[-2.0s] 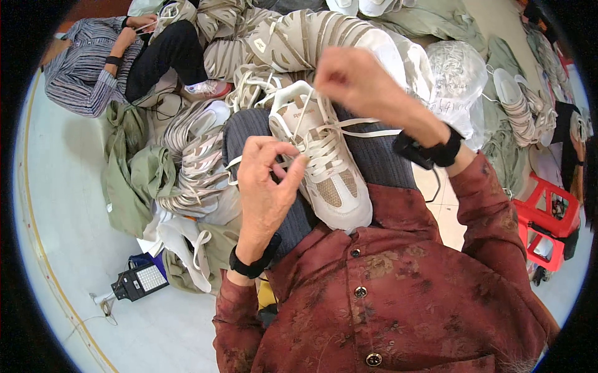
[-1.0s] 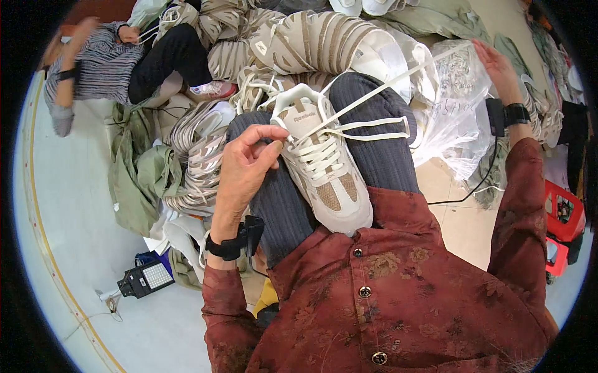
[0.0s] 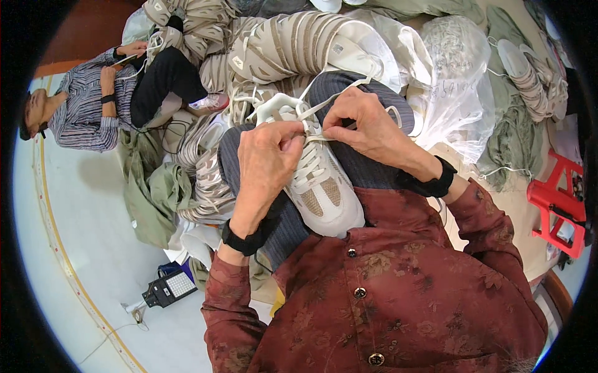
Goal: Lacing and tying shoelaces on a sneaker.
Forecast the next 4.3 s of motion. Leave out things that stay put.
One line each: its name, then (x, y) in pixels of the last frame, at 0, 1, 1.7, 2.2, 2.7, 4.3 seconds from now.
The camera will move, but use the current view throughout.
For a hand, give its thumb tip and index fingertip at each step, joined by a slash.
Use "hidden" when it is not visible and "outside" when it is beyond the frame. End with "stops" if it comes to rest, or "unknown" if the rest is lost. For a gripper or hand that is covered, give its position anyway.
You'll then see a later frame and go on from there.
beige and white sneaker: (311, 168) (308, 166) (312, 165) (325, 160) (304, 170) (310, 165)
cream flat shoelace: (310, 152) (297, 150) (299, 150) (302, 150) (290, 158) (310, 151)
left hand: (297, 138)/(298, 129) (241, 137)/(241, 132) (143, 216)/(142, 215) (123, 241)/(122, 242) (80, 237)/(76, 231) (216, 248)/(218, 238)
right hand: (330, 133)/(331, 127) (329, 124)/(333, 124) (324, 140)/(326, 135) (332, 130)/(330, 127) (312, 150)/(298, 138) (452, 106)/(454, 106)

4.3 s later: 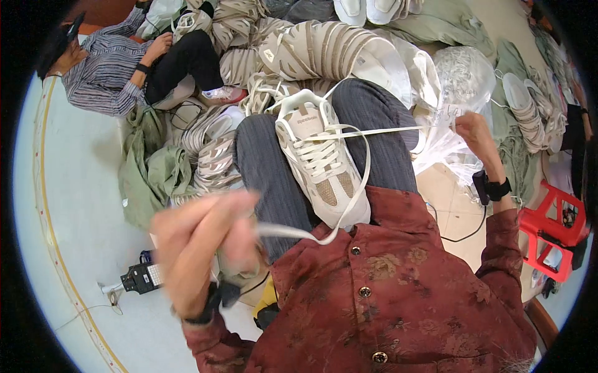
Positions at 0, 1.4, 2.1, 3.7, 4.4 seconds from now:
cream flat shoelace: (323, 147) (315, 150) (314, 148) (312, 151) (311, 157)
left hand: (227, 227)/(231, 215) (279, 146)/(278, 159) (282, 145)/(284, 160) (281, 143)/(285, 159) (282, 145)/(282, 150)
right hand: (451, 123)/(453, 123) (410, 94)/(399, 85) (347, 119)/(350, 126) (335, 125)/(337, 125) (298, 134)/(292, 126)

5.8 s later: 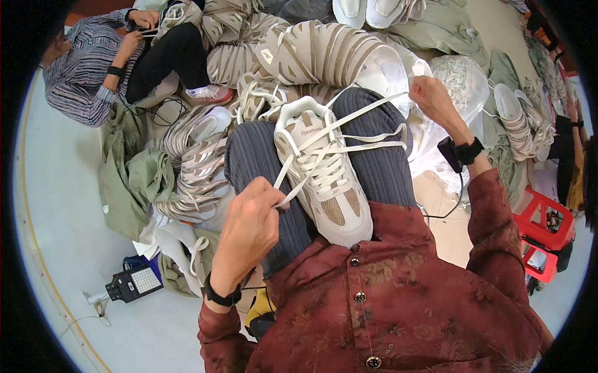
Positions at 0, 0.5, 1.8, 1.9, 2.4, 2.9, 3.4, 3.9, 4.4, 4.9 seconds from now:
left hand: (270, 206)/(280, 203) (276, 186)/(271, 177) (289, 161)/(296, 164) (287, 159)/(297, 160) (305, 138)/(313, 131) (321, 141)/(318, 137) (316, 132)/(316, 134) (289, 124)/(290, 121) (171, 158)/(172, 156) (129, 195)/(128, 194)
right hand: (415, 91)/(416, 93) (326, 131)/(322, 123) (378, 71)/(381, 70) (376, 70)/(380, 68) (354, 122)/(357, 119) (341, 142)/(345, 138) (336, 154)/(335, 150) (340, 133)/(335, 132) (351, 128)/(348, 132) (331, 138)/(327, 136)

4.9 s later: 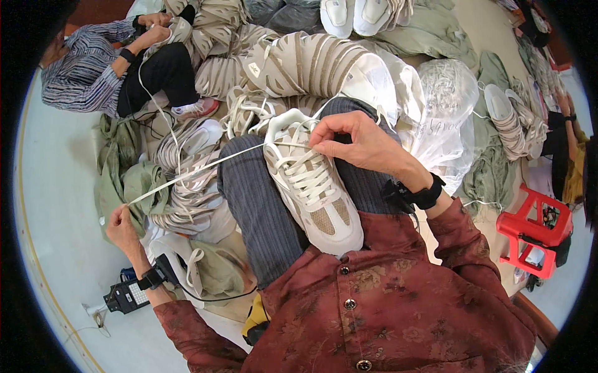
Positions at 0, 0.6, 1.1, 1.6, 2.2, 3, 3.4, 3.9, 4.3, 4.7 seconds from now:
beige and white sneaker: (312, 183) (313, 184) (314, 188) (313, 186) (313, 185) (314, 190) (319, 197) (311, 188) stops
cream flat shoelace: (305, 166) (306, 166) (305, 170) (303, 168) (303, 169) (307, 182) (312, 180) (306, 168) stops
left hand: (124, 208)/(124, 206) (81, 198)/(83, 196) (52, 172)/(53, 169) (60, 185)/(63, 178) (46, 160)/(52, 133) (40, 174)/(42, 139) (135, 370)/(159, 368) (263, 167)/(268, 175) (270, 167)/(271, 179) (272, 159)/(265, 164)
right hand: (318, 150)/(314, 148) (341, 140)/(331, 135) (329, 153)/(318, 148) (324, 150)/(318, 147) (309, 147)/(297, 142) (287, 161)/(281, 163) (433, 93)/(416, 84) (450, 133)/(443, 126) (424, 133)/(418, 124) (341, 140)/(338, 137)

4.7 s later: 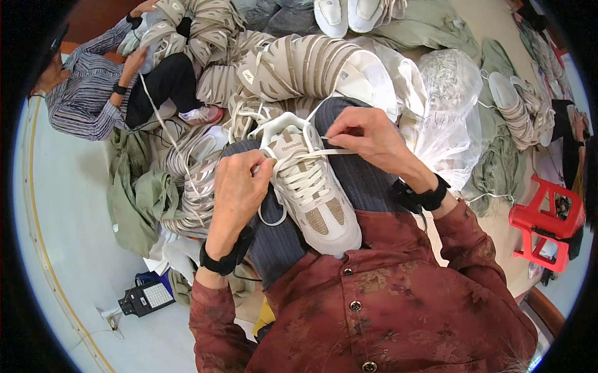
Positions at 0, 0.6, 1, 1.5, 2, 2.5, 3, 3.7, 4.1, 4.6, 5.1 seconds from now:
left hand: (268, 161)/(263, 167) (260, 160)/(263, 172) (261, 164)/(263, 168) (271, 161)/(269, 164) (264, 165)/(260, 165) (277, 169)/(271, 166) (262, 167)/(262, 176) (269, 169)/(268, 170) (265, 165)/(262, 173) (267, 146)/(275, 146) (300, 146)/(301, 139)
right hand: (335, 138)/(332, 136) (326, 140)/(319, 140) (317, 137)/(313, 137) (286, 149)/(284, 144) (310, 100)/(315, 99) (347, 75)/(346, 83) (368, 53)/(364, 60) (396, 51)/(395, 55) (392, 59)/(390, 61) (392, 64)/(388, 65) (335, 136)/(336, 133)

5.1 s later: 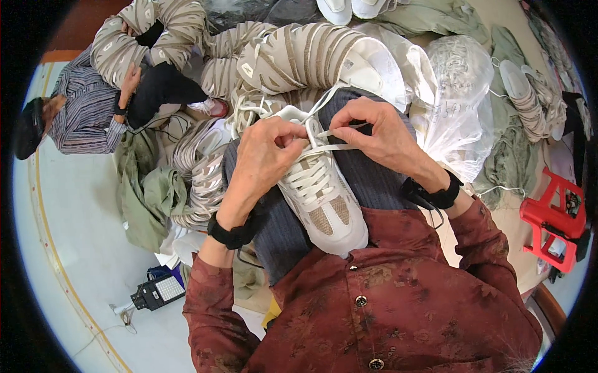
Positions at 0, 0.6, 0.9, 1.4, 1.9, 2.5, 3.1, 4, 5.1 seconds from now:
cream flat shoelace: (310, 168) (304, 167) (302, 164) (301, 166) (301, 164) (301, 162) (301, 159) (303, 159) (291, 162)
left hand: (302, 142)/(303, 134) (299, 138)/(297, 139) (283, 129)/(282, 130) (244, 143)/(245, 143) (188, 174)/(189, 173) (176, 220)/(177, 219) (179, 223)/(180, 221) (271, 243)/(275, 235) (297, 203)/(303, 201)
right hand: (338, 131)/(339, 127) (327, 129)/(326, 124) (324, 124)/(324, 118) (321, 146)/(324, 135) (314, 135)/(328, 137) (313, 146)/(311, 141) (324, 118)/(316, 117) (320, 104)/(307, 104) (285, 124)/(280, 113)

